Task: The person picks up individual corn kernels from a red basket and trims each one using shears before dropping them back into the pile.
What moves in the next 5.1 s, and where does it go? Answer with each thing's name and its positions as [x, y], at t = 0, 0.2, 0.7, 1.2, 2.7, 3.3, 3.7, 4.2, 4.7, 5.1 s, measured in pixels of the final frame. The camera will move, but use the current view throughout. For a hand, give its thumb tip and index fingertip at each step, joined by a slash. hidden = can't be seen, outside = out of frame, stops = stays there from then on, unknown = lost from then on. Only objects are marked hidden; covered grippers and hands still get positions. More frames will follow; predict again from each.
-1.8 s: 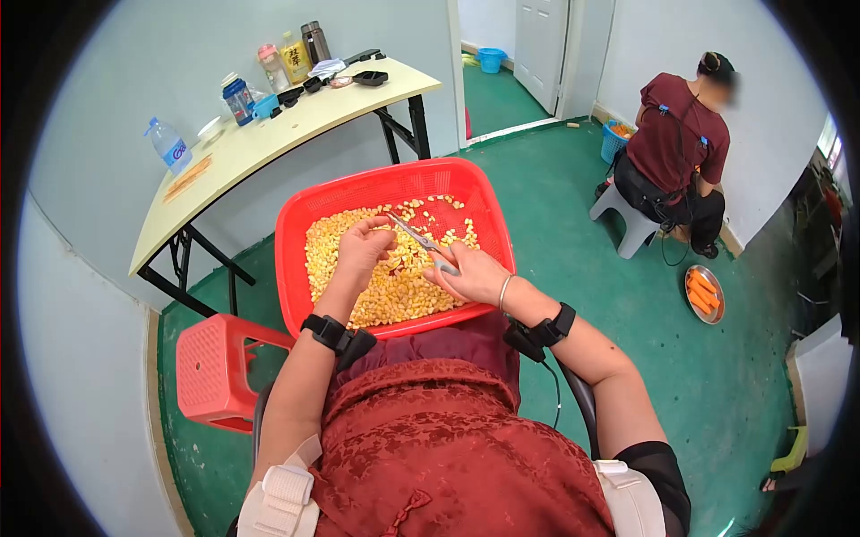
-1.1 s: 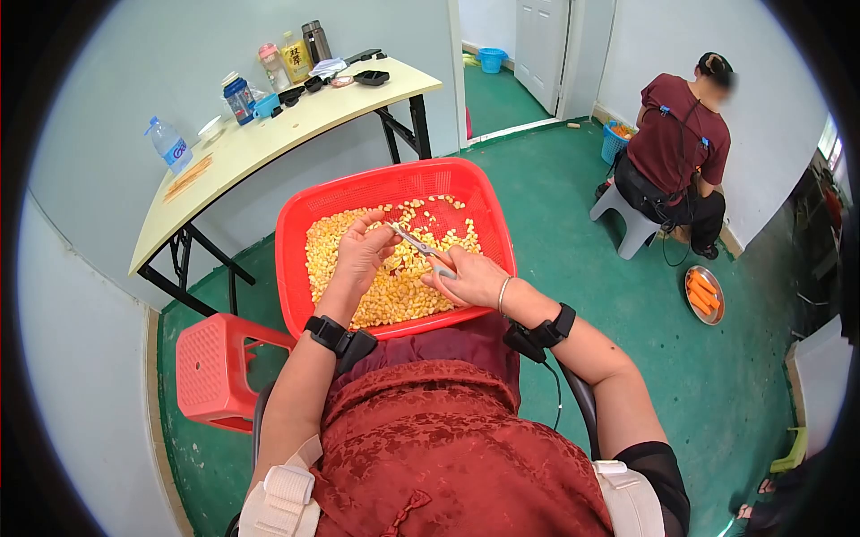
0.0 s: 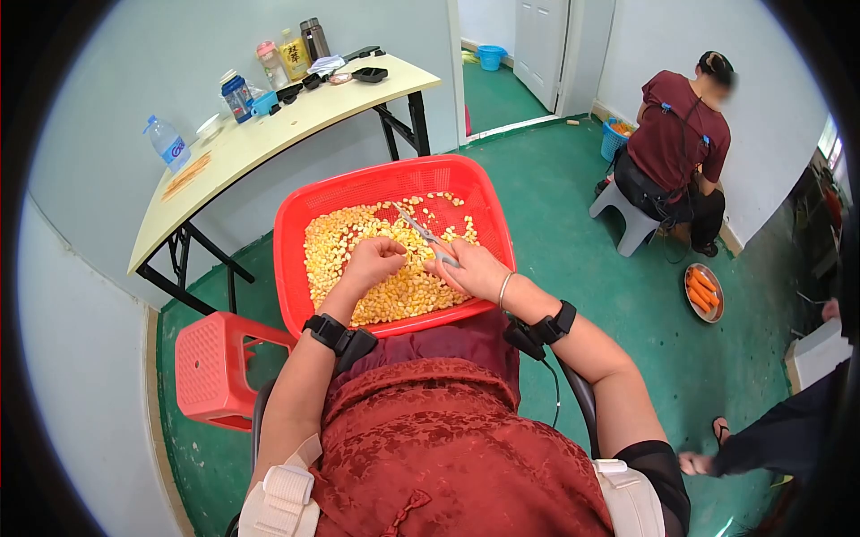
yellow corn kernel: hidden hidden [399, 250] [388, 220] [395, 226] hidden hidden hidden hidden hidden
yellow corn kernel: hidden hidden hidden hidden hidden hidden [408, 252] [390, 221] stops
left hand: [403, 260]/[402, 257] [400, 270]/[399, 265] [398, 264]/[397, 251] [384, 223]/[377, 211] [395, 236]/[393, 231] [413, 277]/[409, 272] [407, 258]/[407, 254] [385, 226]/[384, 213] stops
right hand: [431, 266]/[455, 262] [433, 264]/[456, 262] [433, 265]/[455, 262] [429, 275]/[435, 258] [435, 264]/[453, 263] stops

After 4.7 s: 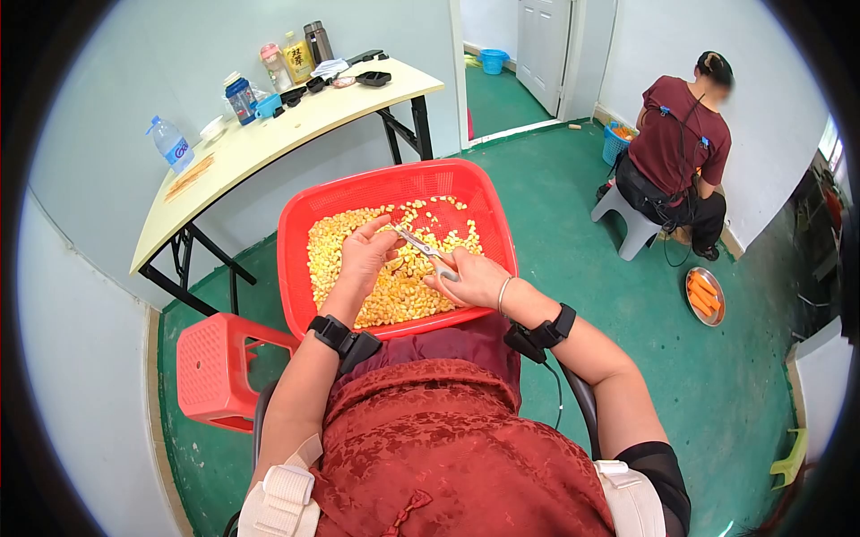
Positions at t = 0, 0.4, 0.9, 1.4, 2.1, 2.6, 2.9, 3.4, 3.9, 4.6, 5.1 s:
left hand: [394, 232]/[390, 218] [393, 233]/[389, 219] [394, 234]/[393, 233] [403, 282]/[404, 276] [392, 233]/[387, 218] [395, 233]/[388, 215] [394, 234]/[388, 215] [394, 234]/[389, 216] [392, 232]/[388, 219] [414, 298]/[417, 286] [409, 261]/[404, 259]

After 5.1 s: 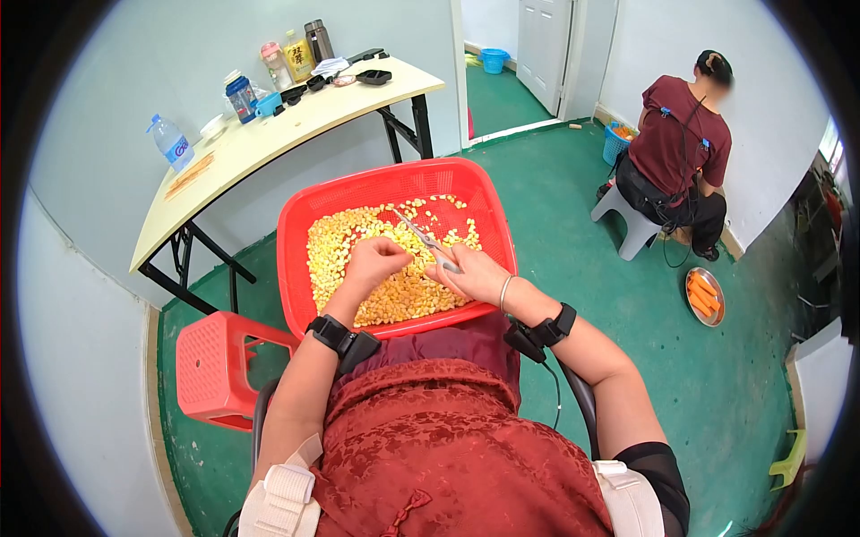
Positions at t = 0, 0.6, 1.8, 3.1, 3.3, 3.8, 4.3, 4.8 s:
yellow corn kernel: [411, 256] [389, 224] hidden hidden hidden hidden hidden hidden
yellow corn kernel: hidden hidden hidden [412, 258] [399, 238] [392, 231] stops
left hand: [409, 260]/[404, 258] [387, 230]/[388, 221] [387, 229]/[384, 219] [408, 261]/[414, 256] [394, 244]/[401, 238] [390, 236]/[384, 217] stops

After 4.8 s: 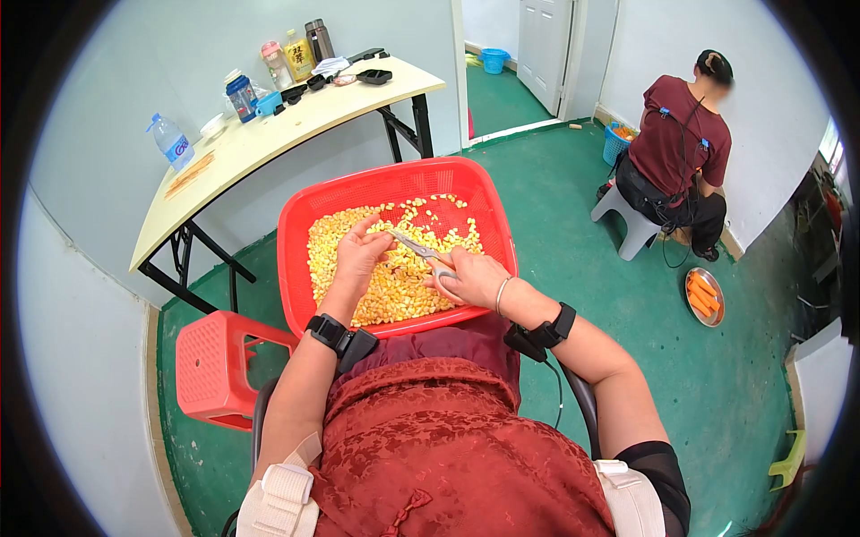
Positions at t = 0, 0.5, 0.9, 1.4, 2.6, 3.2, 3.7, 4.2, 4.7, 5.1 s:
left hand: [388, 237]/[378, 217] [394, 237]/[394, 229] [407, 282]/[410, 275] [399, 294]/[405, 283] [383, 233]/[374, 217] [383, 235]/[374, 217] [383, 234]/[373, 217] [397, 244]/[398, 240] [411, 301]/[411, 291] [405, 257]/[410, 249]

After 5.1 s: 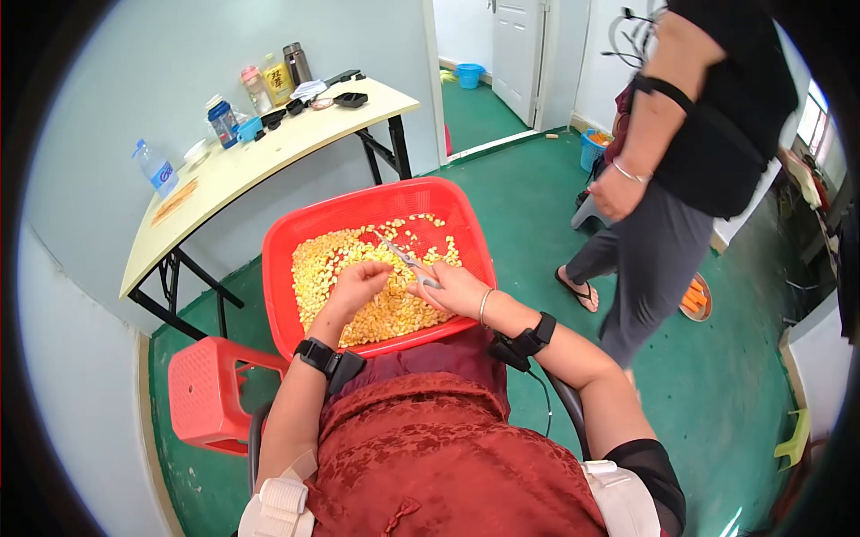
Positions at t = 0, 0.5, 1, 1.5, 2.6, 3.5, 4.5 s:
yellow corn kernel: [391, 270] [369, 249] [369, 257] [368, 259] hidden hidden hidden
left hand: [387, 277]/[391, 269] [365, 257]/[366, 244] [367, 262]/[361, 239] [368, 266]/[359, 241] [394, 306]/[399, 294] [399, 319]/[410, 311] [393, 320]/[402, 309]
right hand: [413, 288]/[436, 283] [411, 297]/[415, 277] [412, 302]/[432, 284] stops

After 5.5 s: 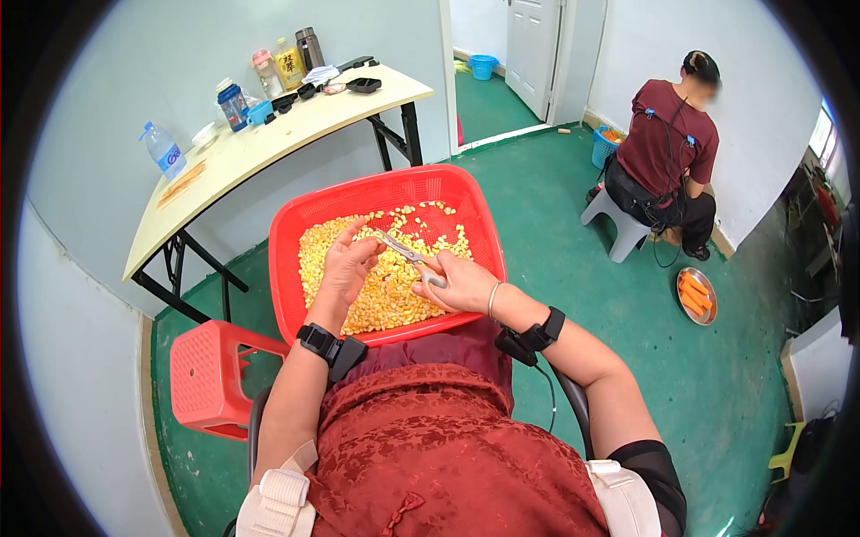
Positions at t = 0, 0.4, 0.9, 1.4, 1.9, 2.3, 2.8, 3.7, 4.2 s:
grey-handled metal shears: [414, 258] [413, 261] [413, 260] [413, 260] [413, 261] [413, 261] [417, 242] stops
left hand: [373, 242]/[363, 221] [369, 242]/[361, 221] [370, 244]/[362, 222] [374, 247]/[364, 221] [375, 248]/[364, 222] [375, 247]/[362, 223] [401, 279]/[402, 275] [387, 313]/[400, 307] [362, 307]/[368, 303]
right hand: [418, 287]/[429, 270] [420, 290]/[433, 271] [429, 286]/[440, 270] [421, 290]/[441, 272] [426, 285]/[444, 272] [429, 283]/[443, 273] [432, 269]/[446, 268] stops

